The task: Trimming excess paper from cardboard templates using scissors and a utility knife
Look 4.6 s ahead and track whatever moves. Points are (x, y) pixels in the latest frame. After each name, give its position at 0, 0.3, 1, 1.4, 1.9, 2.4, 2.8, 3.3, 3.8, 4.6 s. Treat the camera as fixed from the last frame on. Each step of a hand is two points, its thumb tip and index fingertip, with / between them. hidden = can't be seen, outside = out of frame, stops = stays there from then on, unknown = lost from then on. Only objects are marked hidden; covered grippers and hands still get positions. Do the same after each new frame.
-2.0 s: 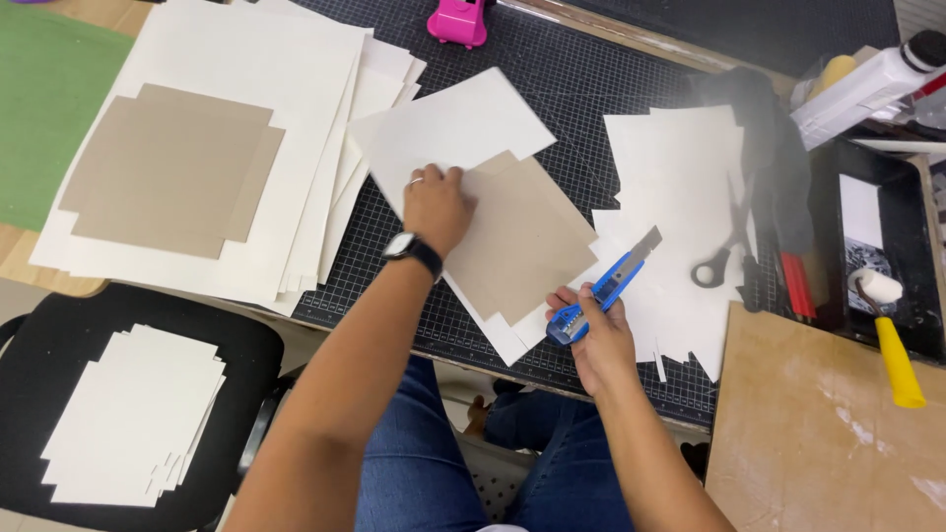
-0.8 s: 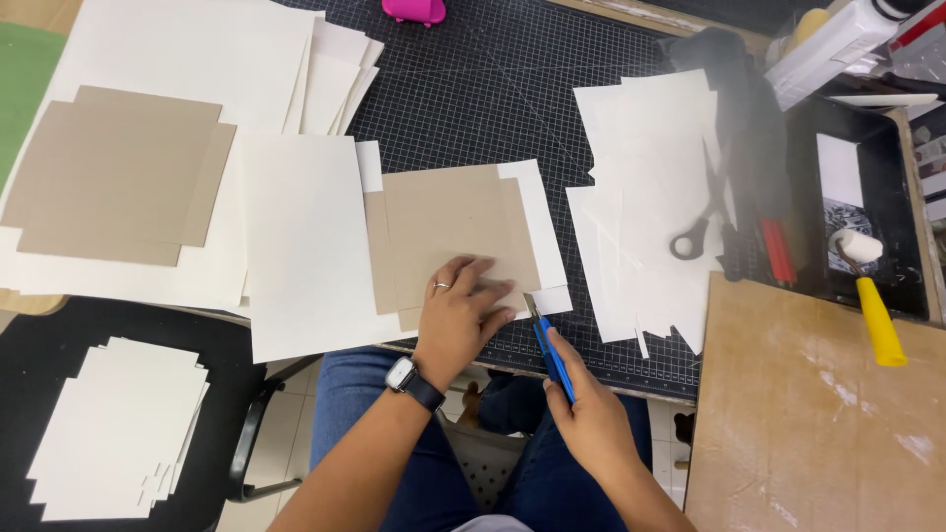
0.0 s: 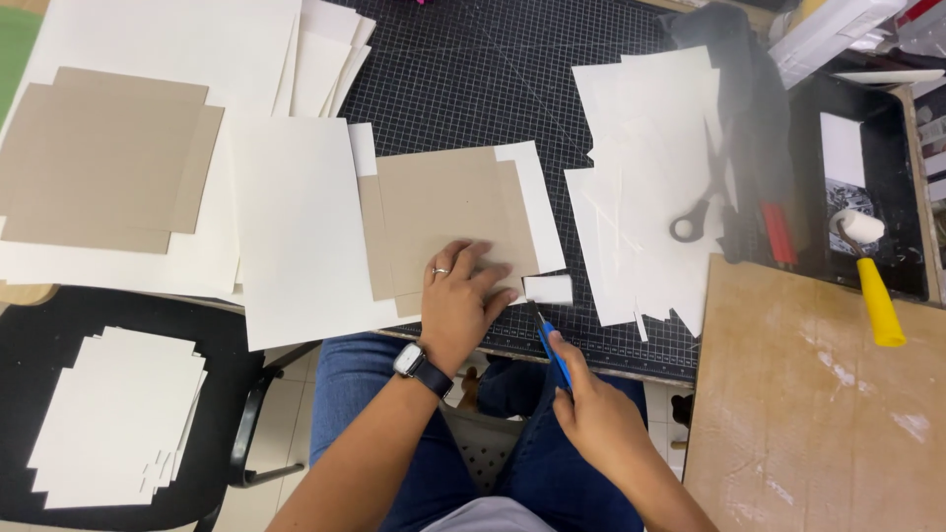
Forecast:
blue utility knife: (556, 352) (577, 352) (548, 209) (540, 198) (539, 209) (564, 307) (582, 264) (616, 239) (566, 263) (498, 320)
notched cardboard template with white paper backing: (446, 229) (446, 229) (446, 229) (446, 229) (446, 229) (446, 229) (446, 229) (446, 229) (449, 227) (497, 196)
left hand: (513, 294)/(506, 273) (515, 292)/(508, 272) (513, 217)/(510, 200) (515, 215)/(510, 200) (515, 215)/(510, 199) (514, 213)/(508, 199) (515, 214)/(509, 198) (514, 214)/(509, 198) (399, 294)/(402, 270) (438, 257)/(446, 231)
right hand: (561, 395)/(553, 335) (578, 391)/(577, 331) (543, 239)/(551, 196) (538, 225)/(538, 181) (541, 240)/(538, 203) (568, 346)/(565, 300) (579, 306)/(581, 258) (604, 274)/(620, 232) (553, 281)/(581, 243) (498, 349)/(495, 302)

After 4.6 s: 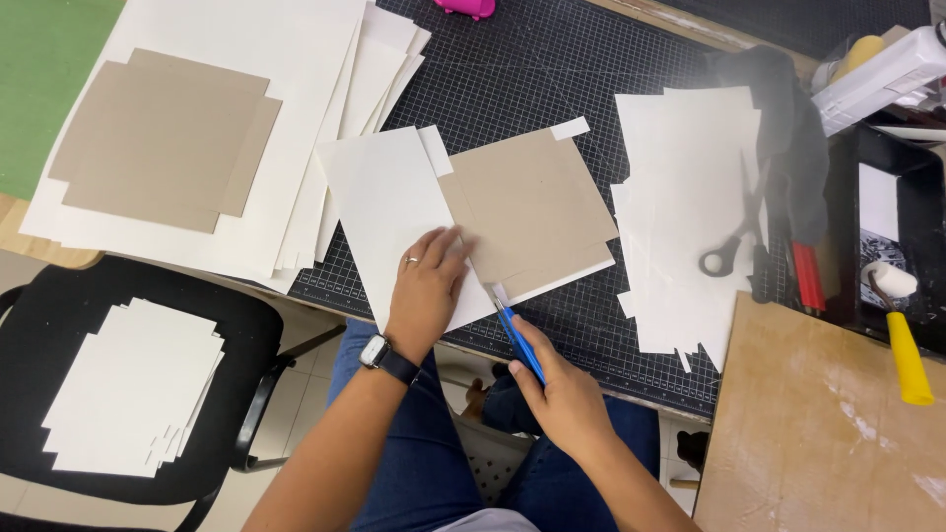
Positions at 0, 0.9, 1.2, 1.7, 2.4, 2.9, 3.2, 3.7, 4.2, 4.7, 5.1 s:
blue utility knife: (519, 337) (494, 304) (513, 344) (528, 353) (749, 265) (639, 298) (537, 343) (523, 333) (521, 307) (540, 331) (606, 301)
large white paper offcut: hidden hidden (389, 229) (384, 244) (666, 200) (682, 182) stops
left hand: (464, 268)/(475, 243) (459, 265)/(465, 239) (458, 265)/(464, 240) (399, 344)/(426, 300) (492, 325)/(489, 280) (489, 272)/(502, 250) (493, 272)/(500, 250) (490, 272)/(496, 249) (496, 280)/(499, 246) (499, 278)/(502, 247) (504, 189)/(495, 147)
right hand: (516, 366)/(517, 319) (508, 354)/(502, 307) (526, 400)/(519, 346) (499, 386)/(513, 374) (689, 276)/(733, 274) (626, 315)/(650, 283) (532, 373)/(532, 320) (522, 368)/(524, 317) (538, 365)/(523, 310) (557, 395)/(545, 335) (590, 310)/(604, 297)

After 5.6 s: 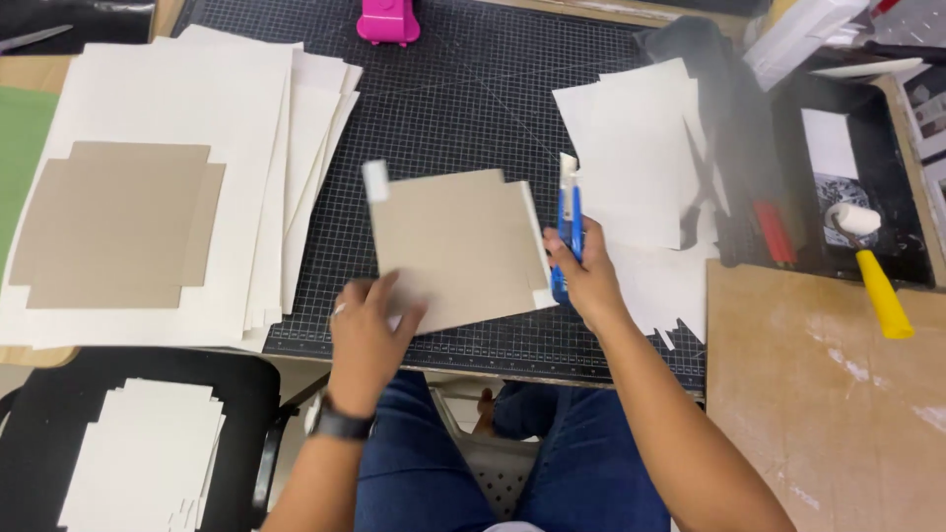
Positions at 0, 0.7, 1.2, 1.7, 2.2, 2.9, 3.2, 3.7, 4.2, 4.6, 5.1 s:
blue utility knife: (568, 228) (561, 340) (555, 337) (572, 360) (638, 337) (535, 212) (532, 210) (539, 240) (566, 311) (591, 289) (607, 290)
left hand: (422, 301)/(395, 270) (522, 308)/(515, 293) (526, 307)/(517, 291) (525, 304)/(517, 288) (516, 284)/(511, 276) (514, 240)/(506, 221) (512, 240)/(505, 222) (511, 239)/(504, 221) (510, 237)/(502, 221) (510, 235)/(503, 220) (471, 342)/(470, 324)
right hand: (556, 239)/(573, 221) (557, 367)/(558, 316) (556, 368)/(554, 317) (581, 399)/(569, 348) (623, 364)/(630, 313) (533, 231)/(531, 195) (532, 232)/(527, 198) (546, 267)/(538, 237) (571, 341)/(564, 303) (587, 321)/(583, 278) (597, 310)/(607, 269)

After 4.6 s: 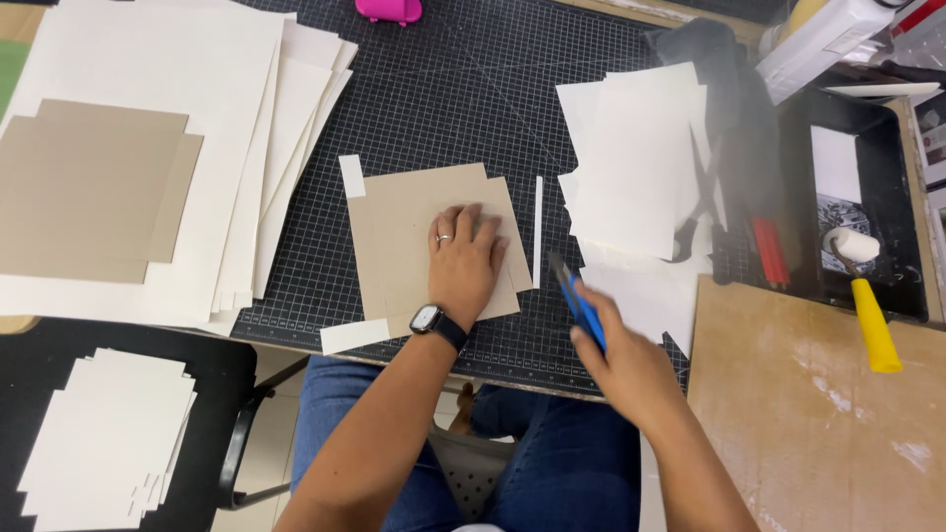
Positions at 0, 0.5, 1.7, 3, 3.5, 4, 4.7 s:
blue utility knife: (581, 306) (598, 308) (482, 356) (579, 375) (572, 319) (550, 220) (479, 376)
notched cardboard template with white paper backing: (438, 248) (439, 251) (462, 233) (470, 232) (490, 241) (456, 250) (458, 246)
rectangular white paper scrap: hidden hidden hidden (533, 334) hidden hidden (581, 322)
left hand: (503, 241)/(496, 224) (451, 353)/(451, 333) (441, 310)/(434, 279) (425, 285)/(430, 270) (452, 206)/(432, 170) (420, 309)/(406, 278) (431, 330)/(434, 306)
right hand: (574, 339)/(574, 293) (585, 328)/(599, 285) (485, 387)/(481, 339) (579, 411)/(578, 356) (566, 325)/(597, 295) (534, 240)/(561, 203) (480, 409)/(479, 359)

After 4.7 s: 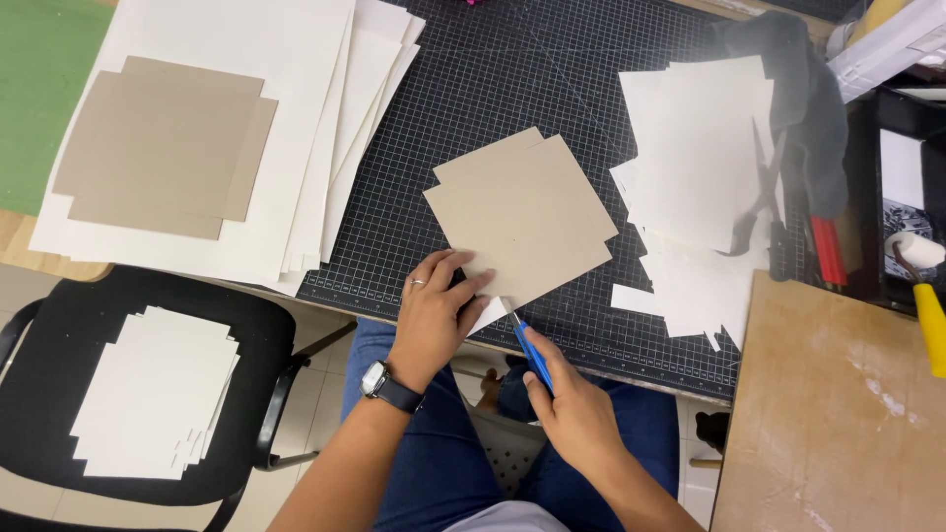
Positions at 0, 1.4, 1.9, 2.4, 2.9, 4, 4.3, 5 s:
blue utility knife: (529, 347) (585, 375) (624, 325) (608, 299) (612, 306) (628, 305) (624, 303) (665, 270)
notched cardboard template with white paper backing: (520, 217) (524, 219) (527, 222) (466, 271) outside (160, 392) stops
notched cardboard template on white sheet: (166, 148) (166, 148) (166, 148) (166, 148) (166, 148) (189, 155) (177, 175) (431, 226)
left hand: (486, 299)/(490, 275) (474, 284)/(492, 268) (497, 192)/(482, 155) (397, 264)/(382, 257) outside (214, 262)/(219, 287) (195, 282)/(206, 318) (363, 317)/(326, 267)
right hand: (529, 378)/(529, 331) (588, 406)/(583, 352) (616, 339)/(644, 301) (601, 299)/(630, 271) (601, 301)/(631, 278) (617, 309)/(650, 282) (616, 313)/(647, 281) (653, 272)/(677, 242)

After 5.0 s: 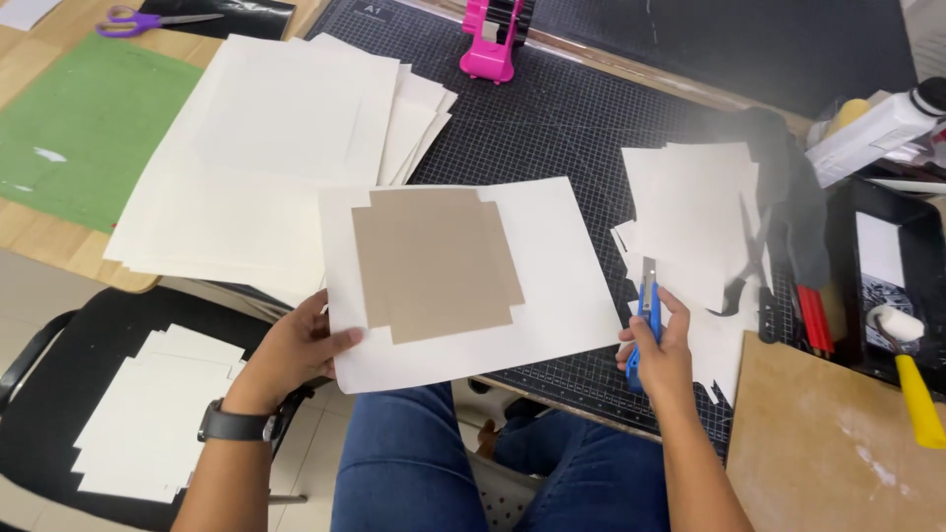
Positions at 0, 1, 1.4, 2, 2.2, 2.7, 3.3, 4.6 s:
blue utility knife: (646, 318) (526, 228) (523, 227) (528, 256) (528, 272) (546, 264) (524, 228) (522, 229)
left hand: (369, 336)/(341, 291) (504, 249)/(501, 224) stops
right hand: (634, 318)/(657, 293) (523, 247)/(526, 216) (522, 245)/(523, 219) (528, 278)/(527, 251) (531, 300)/(529, 269) (541, 293)/(543, 258) (522, 248)/(524, 219) (521, 250)/(522, 221)

